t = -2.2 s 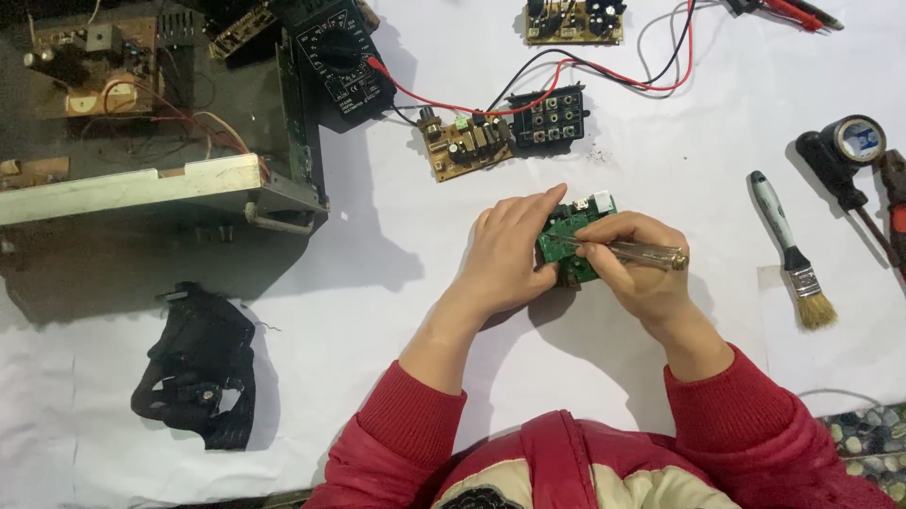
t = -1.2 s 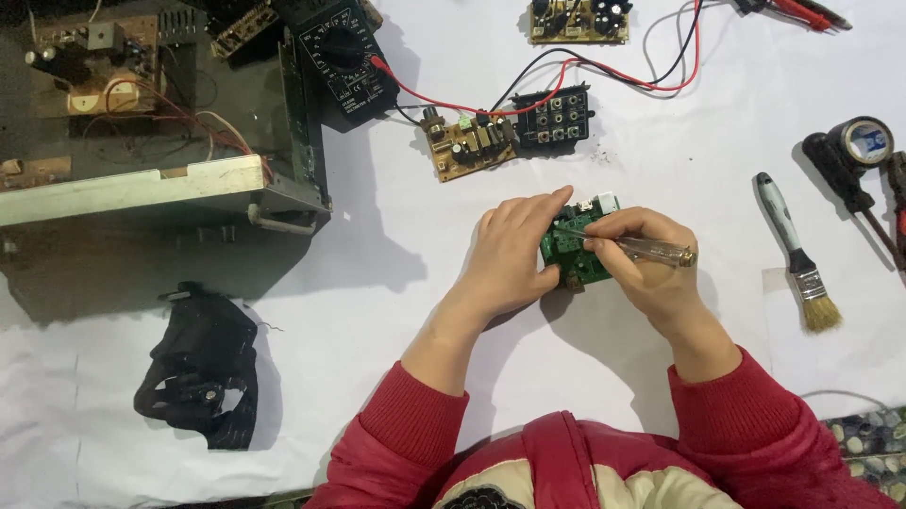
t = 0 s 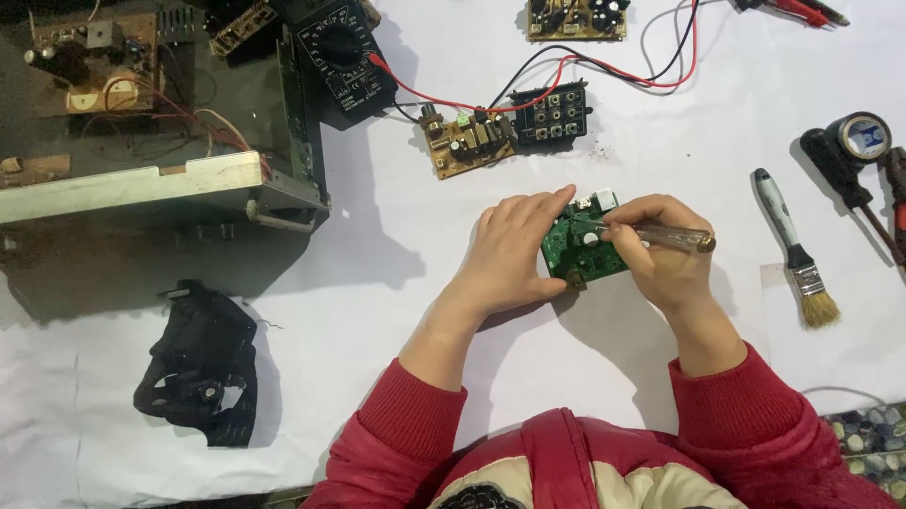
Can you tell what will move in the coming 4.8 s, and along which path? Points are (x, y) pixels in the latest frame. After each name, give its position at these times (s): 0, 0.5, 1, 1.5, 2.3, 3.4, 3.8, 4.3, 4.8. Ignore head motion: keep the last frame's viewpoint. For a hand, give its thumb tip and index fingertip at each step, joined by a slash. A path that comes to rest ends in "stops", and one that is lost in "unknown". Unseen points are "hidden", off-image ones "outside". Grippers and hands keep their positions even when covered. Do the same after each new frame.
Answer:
clear-handled tester screwdriver: (648, 232) (656, 233) (669, 225) (665, 227) (675, 227) (640, 243) stops
right hand: (614, 224)/(614, 223) (626, 222)/(623, 222) (642, 214)/(639, 215) (639, 214)/(635, 217) (652, 214)/(646, 216) (610, 233)/(604, 229) (616, 231)/(610, 231) (610, 238)/(605, 236) (609, 234)/(607, 235)

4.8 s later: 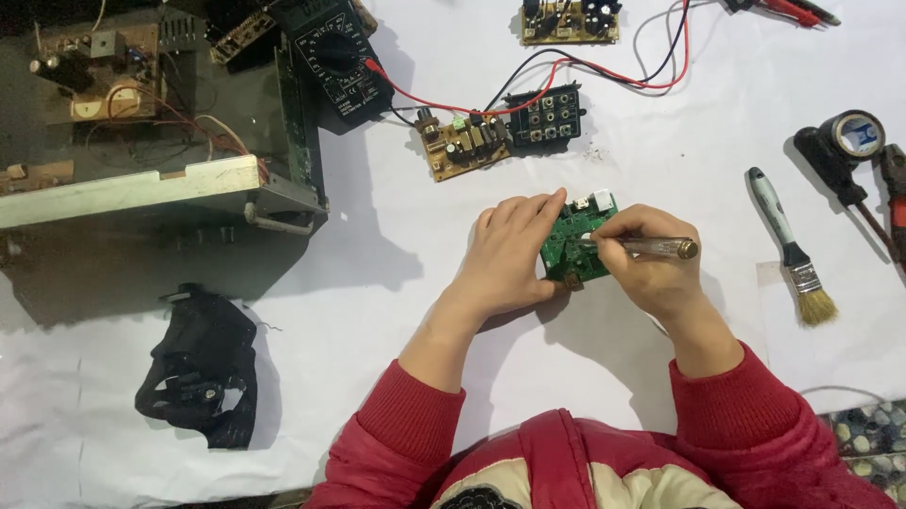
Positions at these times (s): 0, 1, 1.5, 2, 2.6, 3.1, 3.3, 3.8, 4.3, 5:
left hand: (551, 289)/(562, 193) (551, 288)/(563, 194) (550, 288)/(562, 194) (552, 288)/(568, 199) (554, 290)/(569, 198) (551, 288)/(570, 197) (551, 288)/(570, 197) (549, 289)/(575, 207) stops

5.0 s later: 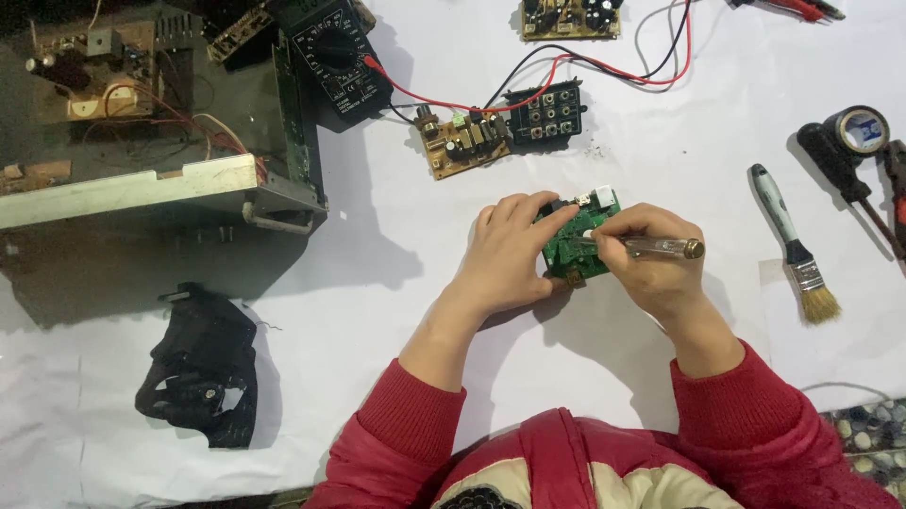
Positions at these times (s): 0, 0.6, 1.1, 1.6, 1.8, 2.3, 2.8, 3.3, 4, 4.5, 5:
clear-handled tester screwdriver: (638, 245) (645, 236) (639, 236) (647, 233) (654, 233) (652, 235) (650, 237) stops
left hand: (550, 286)/(576, 210) (554, 286)/(572, 197) (555, 286)/(569, 194) (551, 285)/(568, 193) (552, 285)/(568, 194) (553, 285)/(569, 194) (555, 284)/(569, 193) (560, 289)/(573, 192) (564, 289)/(573, 187) stops
right hand: (600, 230)/(602, 232) (605, 225)/(610, 227) (597, 228)/(605, 225) (609, 224)/(612, 223) (617, 221)/(617, 221) (618, 224)/(617, 226) (615, 226)/(613, 226) stops

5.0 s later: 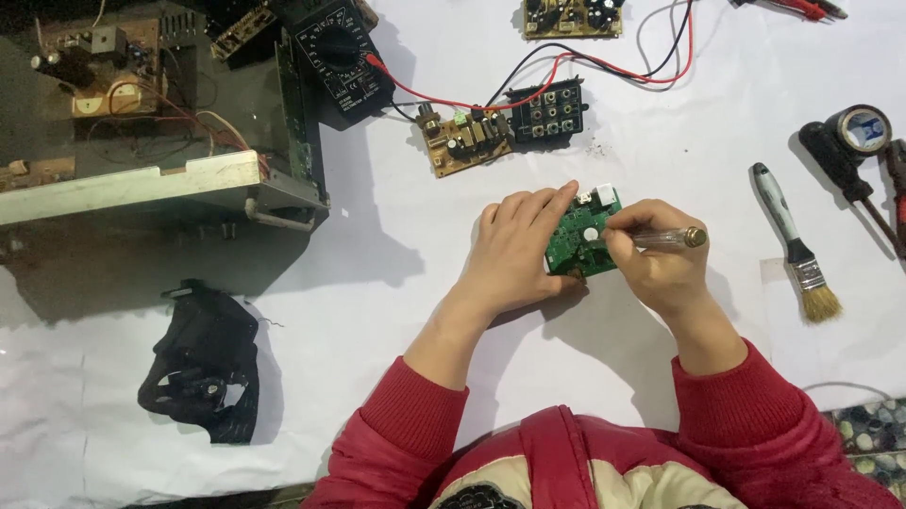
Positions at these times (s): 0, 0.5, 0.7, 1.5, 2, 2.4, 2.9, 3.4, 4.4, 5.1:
clear-handled tester screwdriver: (647, 239) (646, 240) (647, 240) (649, 239) (655, 231) (652, 231) (670, 225) (678, 222) (670, 224) (650, 238)
left hand: (569, 287)/(574, 183) (574, 288)/(578, 190) (564, 284)/(578, 190) (570, 286)/(572, 183) (569, 284)/(570, 182) (563, 283)/(572, 182) (565, 282)/(573, 180) (565, 281)/(572, 181) (562, 275)/(565, 178) (557, 272)/(566, 183)
right hand: (614, 226)/(611, 227) (615, 227)/(610, 227) (613, 228)/(610, 229) (615, 228)/(611, 227) (614, 226)/(609, 223) (611, 228)/(607, 224) (632, 220)/(625, 218) (643, 216)/(634, 215) (632, 222)/(625, 218) (609, 237)/(600, 235)

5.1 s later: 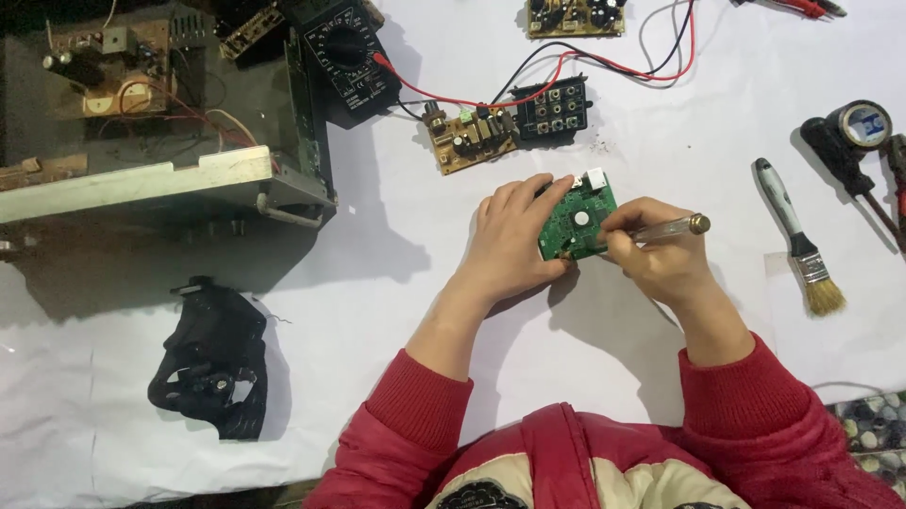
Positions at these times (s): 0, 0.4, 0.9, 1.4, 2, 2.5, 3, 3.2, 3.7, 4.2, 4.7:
clear-handled tester screwdriver: (654, 232) (667, 227) (654, 233) (668, 225) (660, 230) (654, 238) (654, 239) (651, 239) (643, 241) (632, 259) (636, 252)
right hand: (614, 231)/(605, 229) (626, 228)/(616, 222) (613, 230)/(603, 226) (636, 226)/(625, 223) (619, 230)/(610, 227) (607, 232)/(600, 226) (610, 235)/(602, 230) (611, 236)/(600, 230) (603, 239)/(596, 235) (589, 254)/(577, 244) (592, 248)/(582, 240)

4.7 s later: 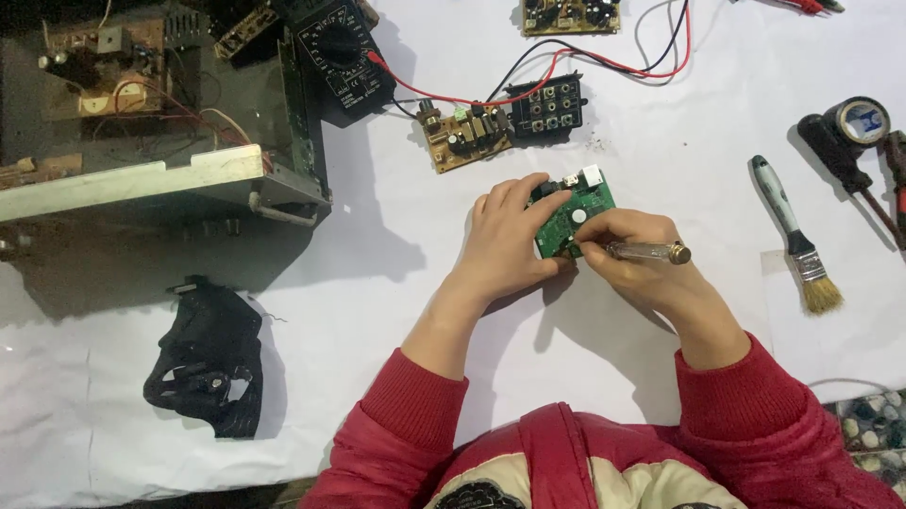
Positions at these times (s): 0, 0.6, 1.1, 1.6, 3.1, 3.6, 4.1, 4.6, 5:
clear-handled tester screwdriver: (631, 250) (638, 246) (634, 234) (639, 233) (631, 241) stops
right hand: (587, 246)/(577, 239) (588, 249)/(585, 238) (578, 243)/(587, 231) (586, 238)/(592, 227) (583, 242)/(587, 236) stops

